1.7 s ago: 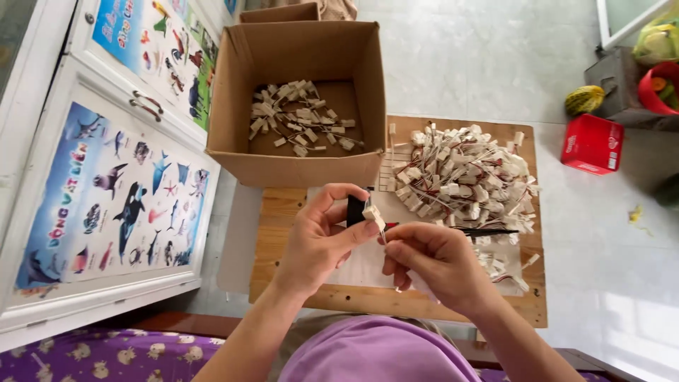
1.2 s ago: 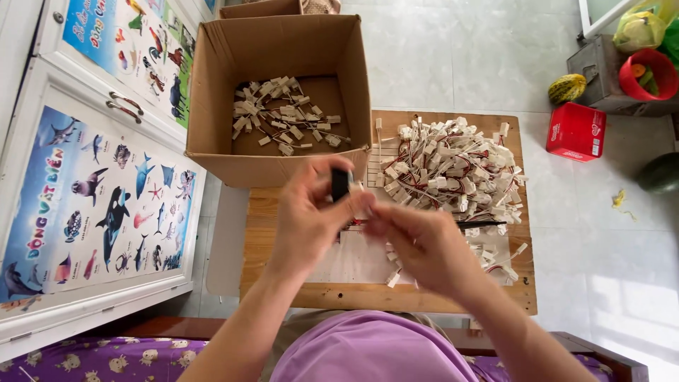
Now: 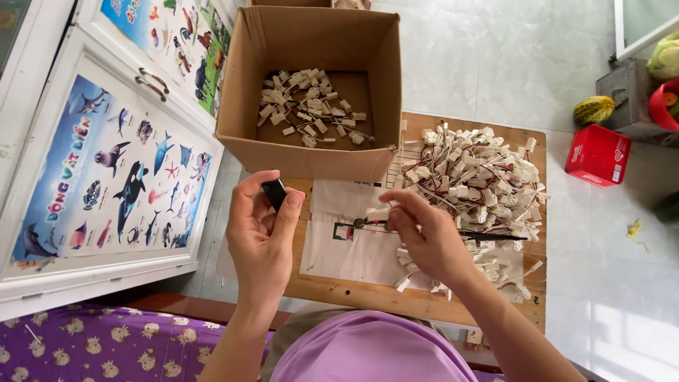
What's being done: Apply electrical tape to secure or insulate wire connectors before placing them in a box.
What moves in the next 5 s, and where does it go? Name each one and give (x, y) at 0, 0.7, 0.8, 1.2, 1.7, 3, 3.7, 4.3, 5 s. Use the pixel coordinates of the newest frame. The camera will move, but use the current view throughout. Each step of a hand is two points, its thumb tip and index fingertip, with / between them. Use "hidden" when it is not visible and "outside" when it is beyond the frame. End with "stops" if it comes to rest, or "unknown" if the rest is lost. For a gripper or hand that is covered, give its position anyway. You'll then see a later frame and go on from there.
black electrical tape roll: (274, 194) (329, 229) (339, 238) (335, 233) (372, 261) (388, 243) (396, 267) (382, 231) (383, 226)
white wire connector: (390, 213) (363, 232) (367, 231) (368, 225) (384, 229) (380, 231) (390, 242) (366, 252) (378, 254)
left hand: (294, 197)/(276, 177) (337, 245)/(333, 207) (346, 252)/(328, 200) (337, 243)/(309, 187) (371, 264)/(331, 205) (379, 251)/(386, 254) (375, 233)/(390, 229) (341, 203)/(371, 210) (377, 215)/(386, 204)
right hand: (397, 217)/(384, 201) (369, 229)/(370, 226) (378, 232)/(380, 226) (379, 228)/(379, 222) (392, 232)/(396, 227) (398, 236)/(402, 233) (405, 251)/(402, 238) (391, 263)/(393, 259) (395, 270)/(395, 264)

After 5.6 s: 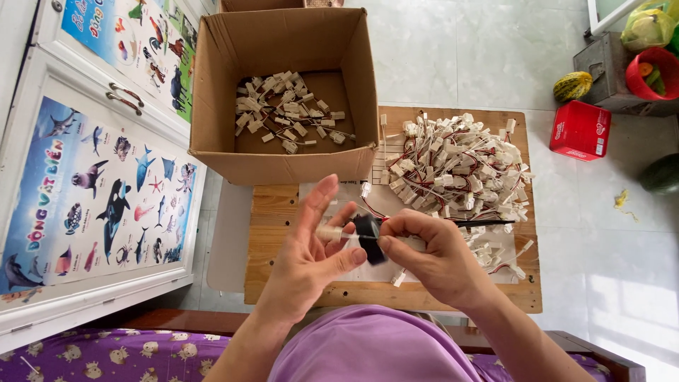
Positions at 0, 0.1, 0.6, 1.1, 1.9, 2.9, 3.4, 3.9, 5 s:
black electrical tape roll: (370, 240) (372, 242) (370, 244) (363, 225) (341, 250) (228, 102) (238, 177) (276, 215) (328, 212)
white wire connector: (361, 237) (362, 234) (351, 250) (359, 234) (380, 220) (305, 132) hidden hidden hidden
white wire connector: (366, 201) (366, 201) (366, 201) (366, 201) (366, 201) (366, 201) (385, 195) (354, 234) (348, 235)
left hand: (364, 259)/(344, 192) (365, 257)/(337, 194) (318, 203)/(362, 214) (367, 252)/(360, 218) (340, 245)/(347, 231) (252, 93)/(227, 88) (256, 174)/(240, 160) (282, 218)/(278, 194) (353, 220)/(339, 200)
right hand: (384, 242)/(384, 245) (387, 245)/(386, 245) (382, 271)/(371, 247) (379, 246)/(378, 250) (385, 229)/(376, 228) (402, 174)/(394, 167) (403, 204)/(400, 194) (385, 220)/(364, 207) (375, 226)/(370, 220)

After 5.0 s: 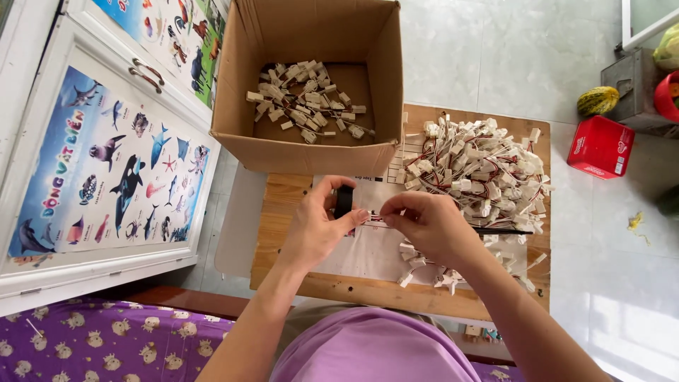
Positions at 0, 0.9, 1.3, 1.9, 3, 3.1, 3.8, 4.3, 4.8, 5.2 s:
black electrical tape roll: (343, 202) (386, 236) (387, 235) (399, 201) (387, 266) (395, 243) (397, 209) (381, 244) (378, 258) (376, 193)
white wire connector: (375, 221) (394, 227) (397, 225) (397, 222) (402, 241) (405, 230) (405, 218) (415, 224) (446, 206) (429, 214)
left hand: (367, 212)/(355, 191) (388, 232)/(338, 182) (384, 212)/(338, 174) (365, 206)/(394, 225) (377, 214)/(384, 188) (402, 247)/(384, 182) (394, 234)/(367, 181) (389, 239)/(396, 214) (380, 244)/(387, 238) (403, 205)/(389, 174)
right hand: (388, 221)/(384, 214) (399, 226)/(399, 221) (391, 229)/(392, 224) (407, 232)/(405, 226) (399, 238)/(397, 244) (404, 234)/(400, 237) (412, 230)/(404, 232) (396, 235)/(391, 223) (416, 224)/(409, 215) (400, 237)/(397, 232)

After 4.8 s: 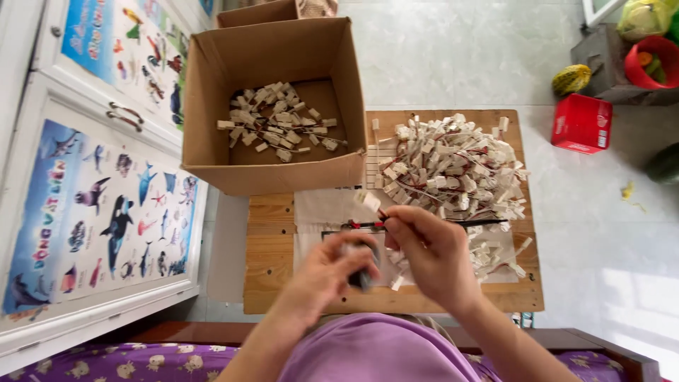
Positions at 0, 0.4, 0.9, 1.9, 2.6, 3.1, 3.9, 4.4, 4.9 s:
black electrical tape roll: (361, 265) (346, 203) (327, 173) (267, 201) (363, 264) (369, 249) (372, 218) (383, 269) (370, 280)
white wire connector: (384, 216) (373, 225) (363, 200) hidden hidden hidden hidden hidden hidden
white wire connector: hidden hidden hidden (350, 229) (362, 228) (371, 235) (362, 225) (367, 247) (359, 257)
left hand: (361, 252)/(368, 244) (373, 211)/(357, 182) (353, 187)/(337, 153) (282, 205)/(272, 183) (362, 255)/(315, 213) (368, 234)/(318, 199) (356, 248)/(371, 250) (373, 253)/(376, 230) (346, 229)/(354, 197)
right hand: (391, 227)/(383, 220) (378, 243)/(376, 238) (377, 213)/(370, 210) (365, 230)/(358, 224) (374, 233)/(374, 224) (384, 236)/(381, 229) (386, 228)/(384, 222) (388, 240)/(388, 235) (383, 257)/(383, 259)

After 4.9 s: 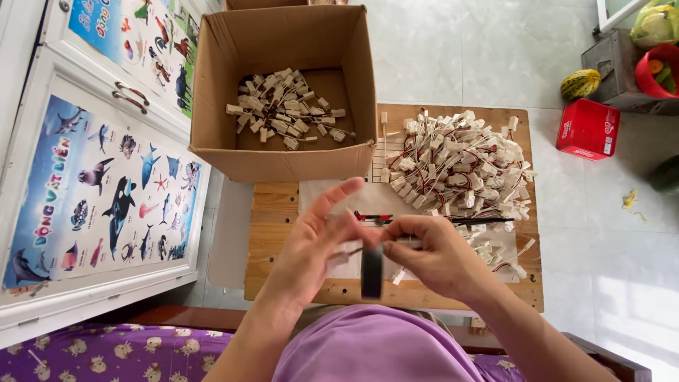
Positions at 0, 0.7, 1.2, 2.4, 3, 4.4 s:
black electrical tape roll: (371, 272) (376, 262) (361, 236) (348, 199) (333, 185) (236, 195)
white wire connector: (361, 249) (367, 237) (377, 224) (371, 227) (369, 210) hidden
left hand: (349, 220)/(357, 190) (385, 249)/(357, 179) (373, 242)/(374, 198) (373, 213)/(356, 180) (362, 197)/(341, 159) (252, 200)/(229, 180)
right hand: (384, 250)/(384, 252) (389, 241)/(387, 247) (376, 233)/(380, 222) (377, 245)/(373, 241) (383, 230)/(367, 217) (354, 220)/(351, 216)

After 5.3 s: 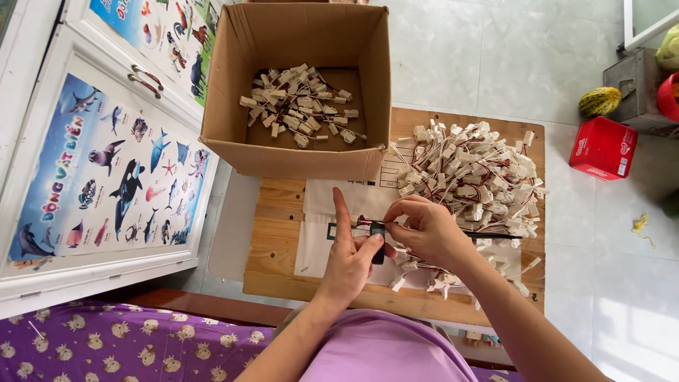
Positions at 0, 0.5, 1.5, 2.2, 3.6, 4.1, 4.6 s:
black electrical tape roll: (377, 242) (375, 242) (382, 223) (383, 242) (385, 226) (370, 238) (371, 222)
white wire connector: (380, 229) (379, 225) (369, 243) (374, 225) (368, 251) (365, 269) (367, 259)
left hand: (377, 237)/(331, 190) (372, 217)/(328, 190) (387, 256)/(357, 196) (382, 258)/(357, 215) (365, 254)/(371, 194) (370, 213)/(376, 213) (369, 203)/(372, 193)
right hand: (390, 230)/(388, 227) (385, 229)/(386, 223) (396, 248)/(396, 254) (401, 234)/(398, 235) (398, 263)/(394, 265) (393, 284)/(382, 276) (390, 269)/(391, 265)

